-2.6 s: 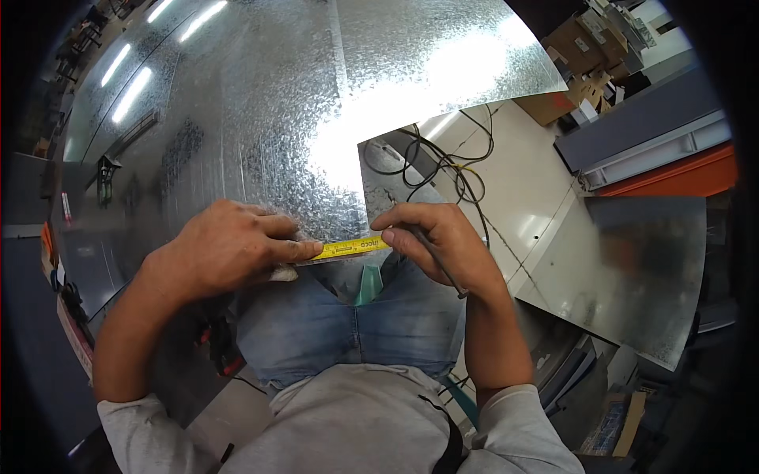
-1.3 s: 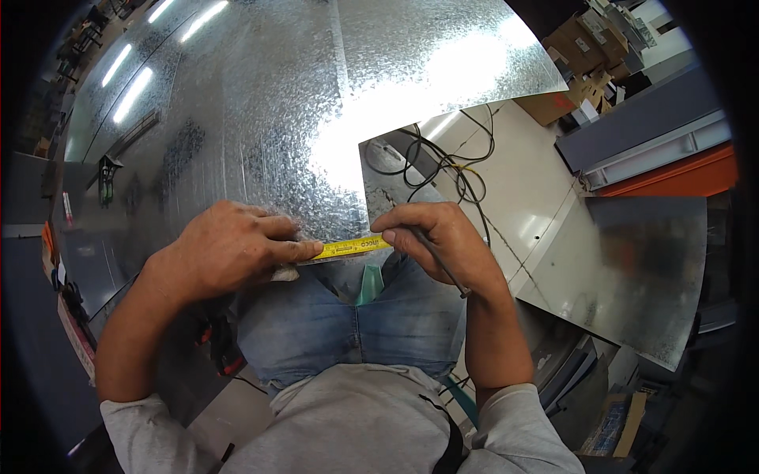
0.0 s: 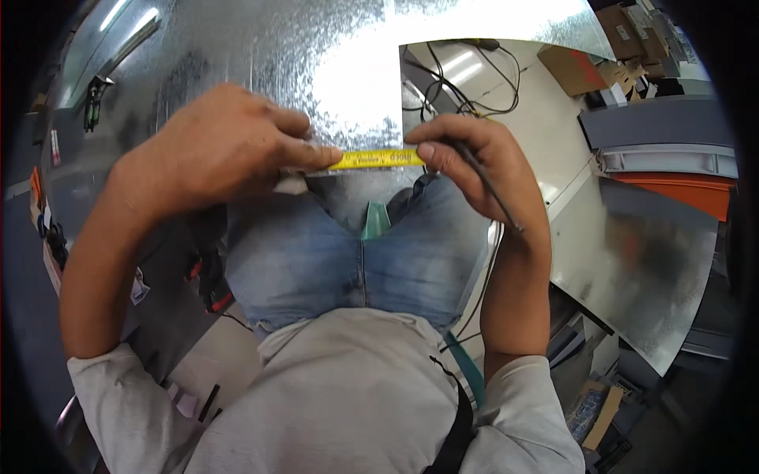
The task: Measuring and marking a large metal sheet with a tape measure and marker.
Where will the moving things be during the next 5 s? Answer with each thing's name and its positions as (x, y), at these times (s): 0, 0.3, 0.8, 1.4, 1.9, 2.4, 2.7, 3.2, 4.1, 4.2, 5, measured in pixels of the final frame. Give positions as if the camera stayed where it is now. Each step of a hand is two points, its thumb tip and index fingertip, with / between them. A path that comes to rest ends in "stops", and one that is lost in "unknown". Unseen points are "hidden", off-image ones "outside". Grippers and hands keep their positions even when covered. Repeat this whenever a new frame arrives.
long metal nail scriber: (484, 180) (488, 173) (490, 168) (526, 153) (512, 98) (428, 79) (423, 75) (421, 71) stops
left hand: (292, 176)/(334, 158) (279, 158)/(334, 151) (286, 163)/(337, 149) (288, 159)/(340, 148) (284, 158)/(334, 146) (281, 157)/(335, 149) (283, 155)/(334, 150) (282, 159)/(335, 151) stops
right hand: (420, 151)/(414, 144) (420, 148)/(412, 137) (419, 149)/(412, 137) (467, 102)/(456, 77) (484, 162)/(462, 127) (400, 118)/(405, 115) (394, 120)/(392, 111) (393, 124)/(393, 114) (385, 132)/(391, 122) stops

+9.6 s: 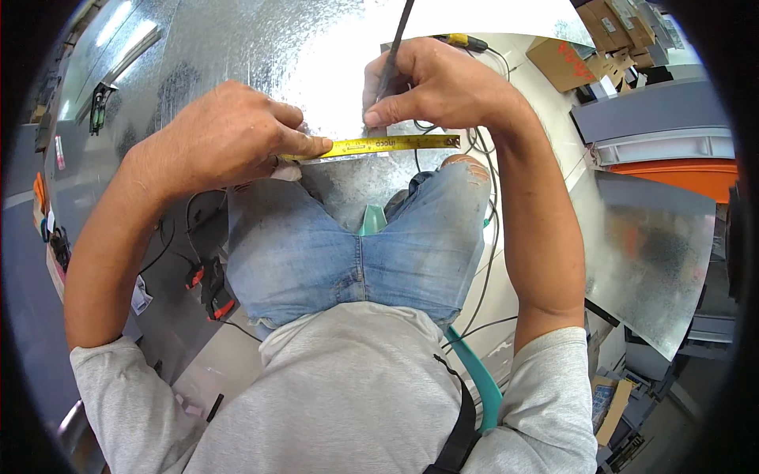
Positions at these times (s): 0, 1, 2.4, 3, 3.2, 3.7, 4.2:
yellow tape measure with orange case: (356, 146) (360, 148) (362, 151) (353, 179) (348, 193) (337, 232) (346, 158)
long metal nail scriber: (393, 57) (449, 29) (563, 88) (496, 212) (478, 239) (466, 251) (502, 189)
left hand: (285, 167)/(326, 146) (285, 175)/(321, 153) (290, 175)/(320, 151) (288, 220)/(303, 195) (321, 235)/(307, 232) (362, 256)/(351, 257) (295, 181)/(294, 171)
right hand: (368, 125)/(375, 109) (369, 75)/(383, 76) (486, 52)/(491, 42) (474, 172)/(472, 166) (424, 203)/(420, 202) (368, 238)/(403, 214) (428, 160)/(453, 159)

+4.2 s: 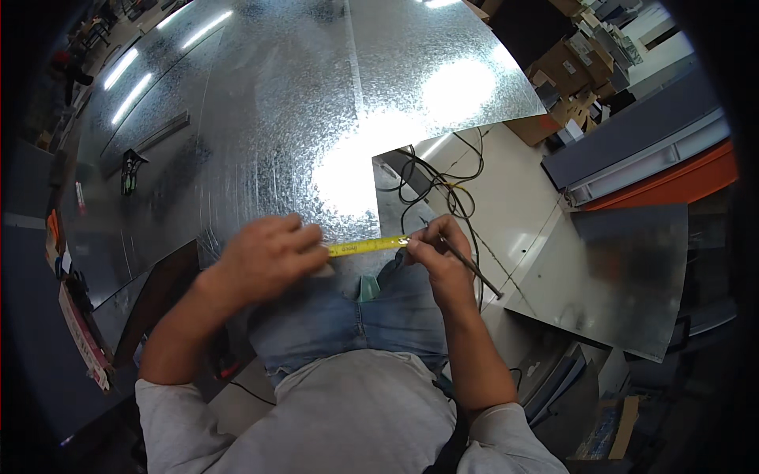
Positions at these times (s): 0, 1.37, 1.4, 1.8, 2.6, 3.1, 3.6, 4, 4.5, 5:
yellow tape measure with orange case: (350, 248) (330, 245) stops
long metal nail scriber: (464, 260) (425, 248) (425, 248) (467, 258) (429, 264) stops
left hand: (314, 265)/(313, 258) (283, 254)/(303, 246) stops
right hand: (408, 245)/(426, 242) (378, 231)/(384, 230) (378, 230)/(384, 230) (443, 213)/(425, 220) (425, 242)/(428, 245) stops

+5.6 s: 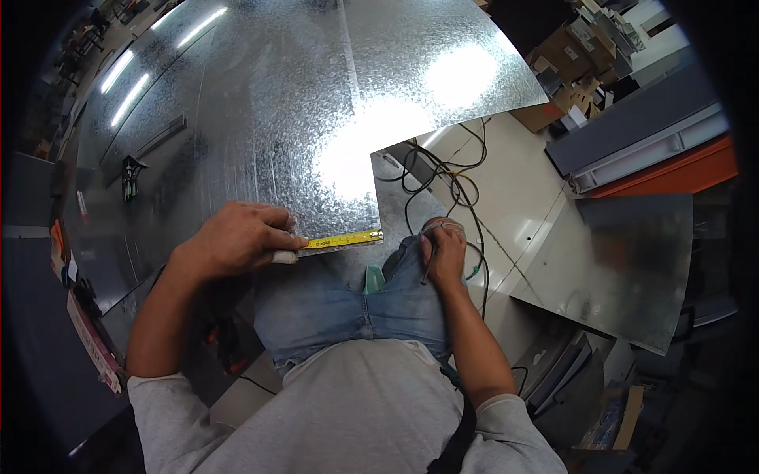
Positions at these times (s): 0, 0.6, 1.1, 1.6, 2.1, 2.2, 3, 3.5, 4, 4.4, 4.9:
yellow tape measure with orange case: (332, 241) (331, 241) (368, 291) (346, 311) (349, 298) (341, 300) (426, 258) (442, 220) (447, 214) (448, 211) (451, 207)
long metal nail scriber: (429, 256) (429, 256) (459, 264) (369, 339) (365, 346) (366, 350) (481, 218) (469, 180) (467, 171) (458, 169) (457, 156)
left hand: (285, 255)/(304, 243) (287, 258)/(304, 242) (337, 311)/(343, 296) (341, 299)/(335, 299) (338, 312)/(340, 279) (338, 315)/(339, 276) (244, 296)/(240, 269) (221, 271)/(206, 254) (233, 276)/(209, 252) (228, 277)/(205, 253) (237, 272)/(229, 245)
right hand: (424, 238)/(430, 238) (424, 239)/(430, 237) (443, 242)/(440, 240) (343, 348)/(348, 306) (339, 332)/(346, 272) (344, 329)/(345, 269) (440, 237)/(443, 250) (441, 204)/(445, 225) (438, 189)/(442, 221) (427, 193)/(431, 225) (422, 186)/(428, 220)

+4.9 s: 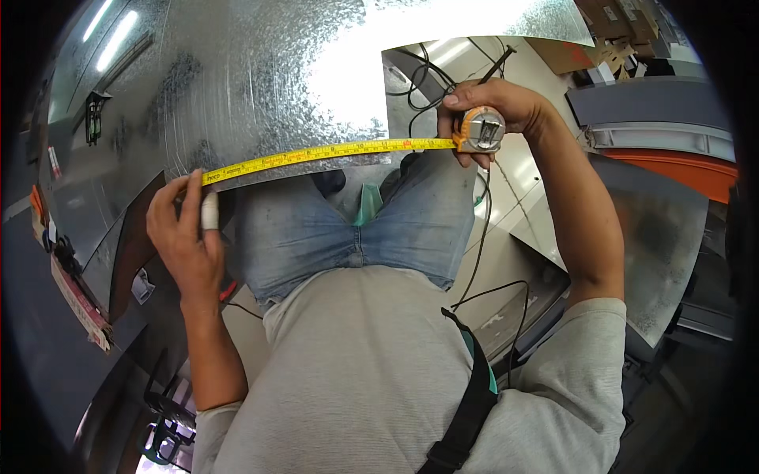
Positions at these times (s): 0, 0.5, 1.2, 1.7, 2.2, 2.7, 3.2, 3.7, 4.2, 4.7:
yellow tape measure with orange case: (479, 130) (480, 135) (479, 136) (479, 135) (479, 135) (436, 141) (417, 142) (420, 136) (418, 143) (422, 135)
long metal nail scriber: (491, 72) (492, 74) (491, 76) (492, 76) (494, 75) (456, 81) (447, 95) (512, 103) hidden hidden
left hand: (208, 201)/(198, 169) (327, 191)/(331, 151) (329, 176)/(338, 150) (324, 172)/(337, 149) (318, 170)/(337, 148) (316, 172)/(336, 148) (317, 173)/(335, 149) (316, 172)/(336, 149) (316, 179)/(335, 157) (318, 173)/(337, 151)
right hand: (443, 100)/(445, 141) (442, 99)/(451, 146) (443, 104)/(447, 145) (444, 103)/(447, 145) (443, 98)/(446, 144) (404, 109)/(408, 127) (387, 99)/(398, 114) (468, 70)/(455, 103) (417, 127)/(430, 130) (428, 130)/(436, 128)

